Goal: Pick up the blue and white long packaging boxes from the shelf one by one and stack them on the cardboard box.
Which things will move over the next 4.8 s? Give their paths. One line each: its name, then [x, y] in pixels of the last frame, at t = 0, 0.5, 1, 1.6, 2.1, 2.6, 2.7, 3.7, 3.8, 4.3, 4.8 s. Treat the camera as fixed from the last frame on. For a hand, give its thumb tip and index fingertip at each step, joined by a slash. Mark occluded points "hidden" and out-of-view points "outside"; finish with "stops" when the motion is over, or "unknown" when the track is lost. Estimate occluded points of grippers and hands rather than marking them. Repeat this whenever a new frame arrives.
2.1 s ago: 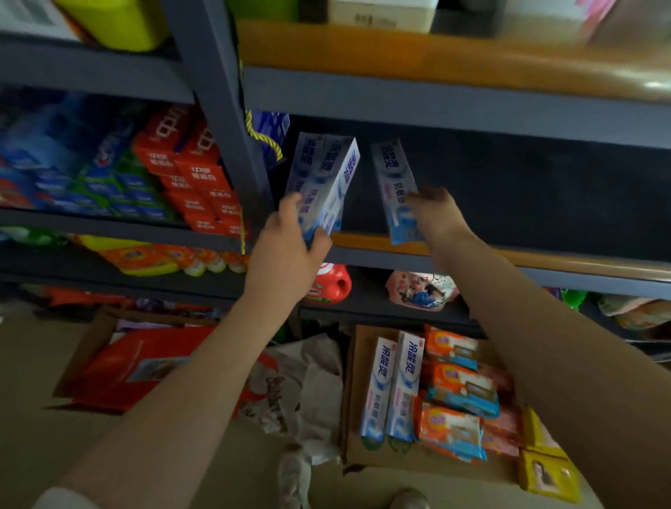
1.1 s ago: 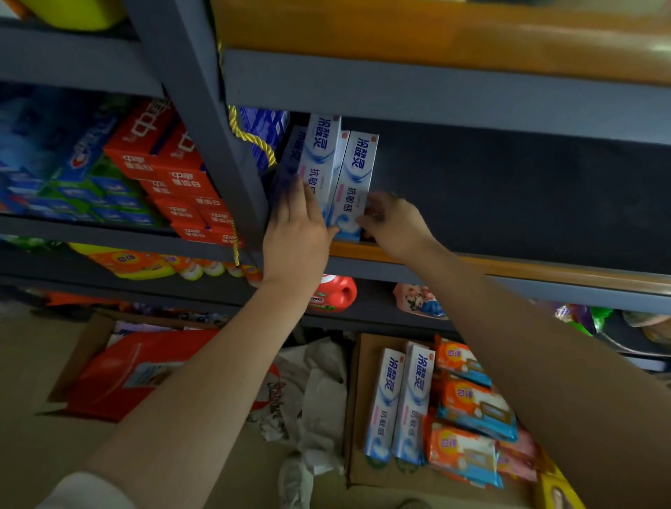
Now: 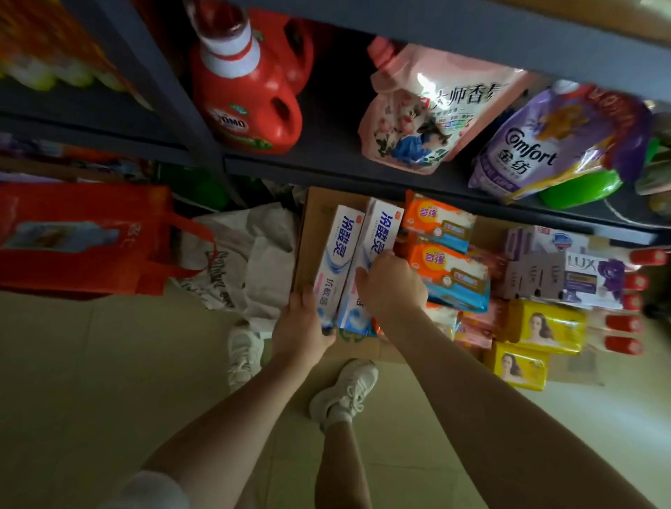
blue and white toothpaste box: [335, 264] [287, 242] outside outside outside outside outside outside stops
blue and white toothpaste box: [371, 260] [352, 259] [419, 156] outside outside outside outside outside stops
blue and white toothpaste box: hidden [364, 265] [364, 265] [364, 265] [364, 265] [364, 265] [364, 265] [364, 265] [373, 259] [363, 242] [421, 166]
left hand: [336, 326]/[309, 284] [261, 282]/[263, 270] [177, 227]/[172, 103] unknown
right hand: [366, 262]/[380, 264] [336, 268]/[379, 251] [401, 151]/[412, 113] outside outside outside outside [459, 212]/[447, 215] [463, 220]/[453, 225] [459, 240]/[451, 248] [380, 170]/[442, 103]

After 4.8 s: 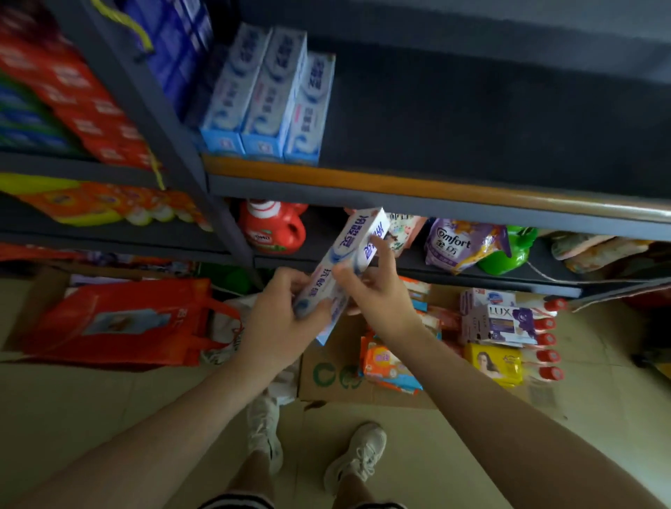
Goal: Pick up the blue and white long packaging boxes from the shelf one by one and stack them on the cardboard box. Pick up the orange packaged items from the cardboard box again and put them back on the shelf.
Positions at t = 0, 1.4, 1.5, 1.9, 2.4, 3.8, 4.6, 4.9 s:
blue and white toothpaste box: [342, 271] [296, 89] [296, 90] [295, 90] [310, 87] stops
orange and blue soap pack: [388, 365] [388, 365] [388, 365] [388, 365] [388, 365] [382, 369] [368, 241] [364, 151]
orange and blue soap pack: [401, 321] [401, 321] [401, 321] [401, 321] [401, 321] [430, 325] [448, 187] [408, 119]
left hand: [332, 301]/[310, 287] [262, 146]/[270, 116] [260, 147]/[269, 117] [261, 151]/[269, 124] [322, 273]/[338, 251] [373, 364]/[353, 344] [339, 227]/[337, 209] [346, 139]/[337, 120]
right hand: [334, 270]/[363, 237] [307, 156]/[312, 101] [306, 149]/[309, 97] [305, 149]/[313, 96] [409, 257]/[401, 247] [430, 333]/[418, 325] [438, 207]/[449, 171] [415, 126]/[424, 96]

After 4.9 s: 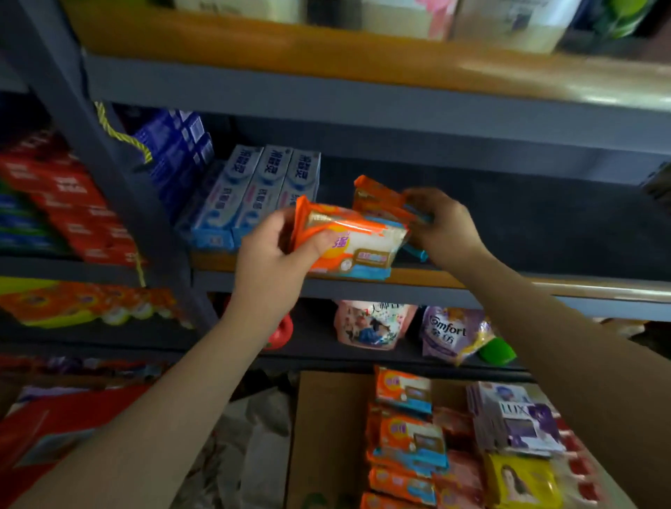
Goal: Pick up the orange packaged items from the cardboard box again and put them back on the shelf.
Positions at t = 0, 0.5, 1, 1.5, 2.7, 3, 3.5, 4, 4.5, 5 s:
blue and white toothpaste box: [226, 195] [226, 195] [226, 195] [226, 195] [226, 195] [237, 181] [225, 191] [216, 206] stops
blue and white toothpaste box: [263, 191] [263, 191] [263, 191] [263, 191] [263, 191] [263, 191] [263, 194] [259, 166] stops
blue and white toothpaste box: [300, 180] [300, 180] [300, 180] [300, 180] [300, 180] [290, 224] [282, 230] [289, 258] stops
orange and blue soap pack: [348, 241] [326, 209] [335, 226] [347, 197] [341, 196] stops
orange and blue soap pack: [388, 212] [370, 193] [359, 206] hidden hidden hidden hidden hidden hidden hidden
orange and blue soap pack: [404, 389] [404, 389] [404, 389] [404, 389] [404, 389] [404, 389] [404, 389] [404, 389] [396, 382] [424, 380]
orange and blue soap pack: [409, 439] [409, 439] [409, 439] [409, 439] [409, 439] [409, 439] [409, 439] [409, 439] [409, 439] [411, 454]
left hand: [330, 232]/[321, 215] [338, 206]/[307, 166] [338, 220]/[315, 188] [320, 226]/[303, 190] [290, 238]/[286, 209] [238, 229]/[237, 202] [251, 245]/[243, 217] [340, 355]/[351, 343] [377, 412]/[378, 388] [401, 433]/[396, 407]
right hand: [395, 220]/[400, 195] [381, 180]/[383, 157] [366, 140]/[365, 121] [347, 205]/[351, 183] [336, 156]/[336, 139] [284, 229]/[279, 193] [268, 240]/[261, 206] [382, 358]/[381, 349] [400, 400]/[403, 365] [416, 404]/[435, 363]

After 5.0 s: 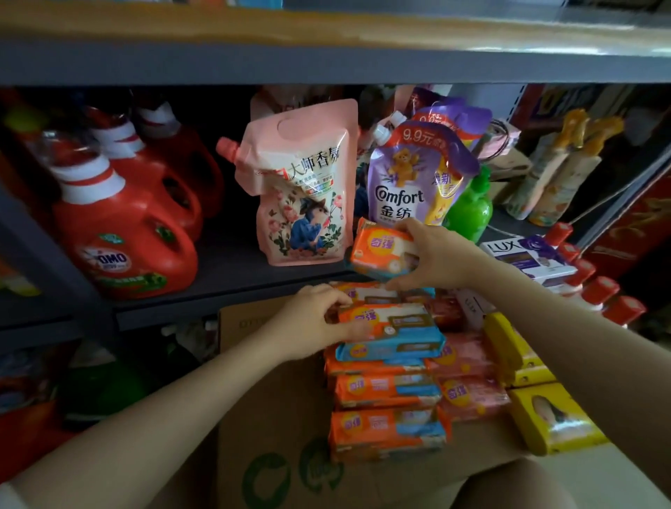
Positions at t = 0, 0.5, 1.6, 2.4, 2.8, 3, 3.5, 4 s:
orange and blue soap pack: [386, 252] [402, 191] outside outside outside outside outside outside
orange and blue soap pack: [388, 330] [379, 318] hidden outside outside outside outside outside
left hand: [370, 320]/[358, 300] [372, 333]/[354, 288] outside outside outside outside outside outside
right hand: [383, 285]/[394, 233] [385, 216]/[414, 174] outside outside outside outside outside outside

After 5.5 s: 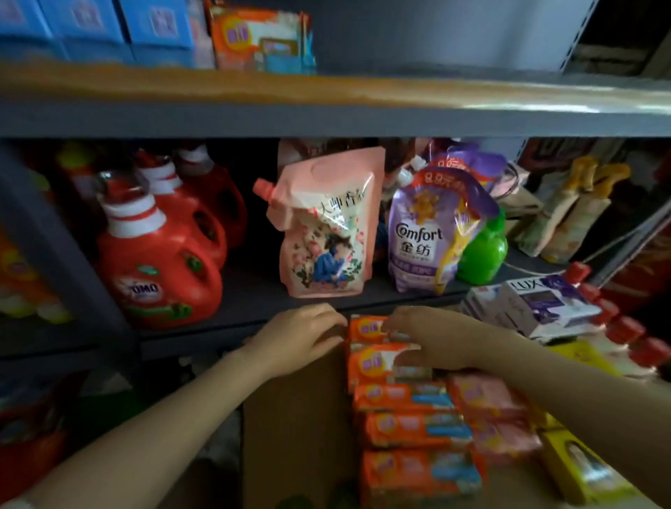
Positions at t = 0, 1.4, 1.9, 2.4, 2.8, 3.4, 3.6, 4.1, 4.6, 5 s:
orange and blue soap pack: [388, 363] [397, 145] [308, 24] [276, 19] [276, 19] [276, 19] hidden hidden hidden hidden
orange and blue soap pack: [371, 329] [328, 252] outside outside outside [270, 56] [267, 53] [252, 21] stops
orange and blue soap pack: [404, 397] [404, 397] [404, 397] [404, 397] [404, 397] [404, 397] [404, 397] [404, 397] [395, 393] [396, 381]
left hand: [343, 334]/[348, 321] [326, 255]/[322, 216] outside outside outside [192, 34]/[185, 2] [192, 36]/[185, 4] [298, 205]/[303, 198] [360, 358]/[359, 358] [383, 435]/[388, 404]
right hand: [389, 357]/[379, 327] [405, 170]/[411, 118] [296, 21]/outside outside outside [264, 34]/outside [260, 37]/[265, 1] [353, 234]/[348, 231] [388, 399]/[385, 385] [389, 383]/[377, 355]

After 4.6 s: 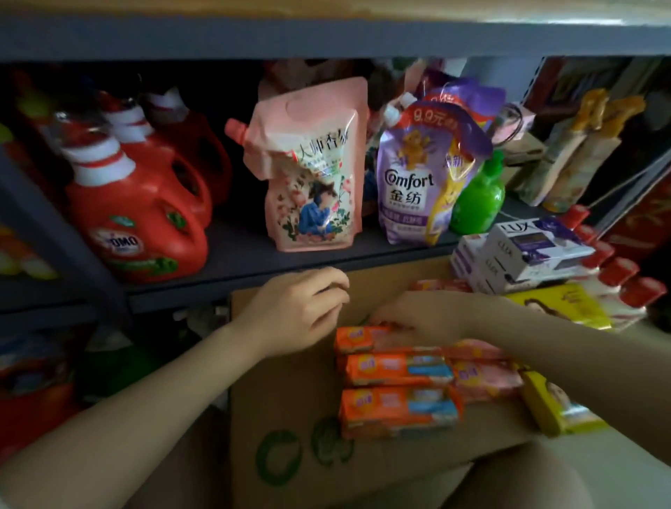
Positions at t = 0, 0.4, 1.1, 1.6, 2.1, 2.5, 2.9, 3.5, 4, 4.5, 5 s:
orange and blue soap pack: [377, 338] [380, 328] [366, 239] outside outside hidden hidden hidden hidden hidden hidden
orange and blue soap pack: [396, 368] [399, 368] [357, 325] outside outside outside outside outside outside stops
orange and blue soap pack: [399, 410] [399, 410] [399, 410] hidden hidden hidden hidden hidden hidden [390, 410] [319, 220]
left hand: [341, 304]/[341, 305] [363, 375]/[370, 349] [343, 317]/[336, 294] outside outside outside outside [171, 21]/outside [267, 148]/[271, 128] [329, 293]/[333, 283] [328, 241]/[311, 195]
right hand: [371, 343]/[371, 332] [374, 330]/[363, 305] [371, 243]/[369, 211] outside outside outside outside outside [331, 140]/[328, 128] [391, 399]/[376, 374] [344, 220]/[340, 196]

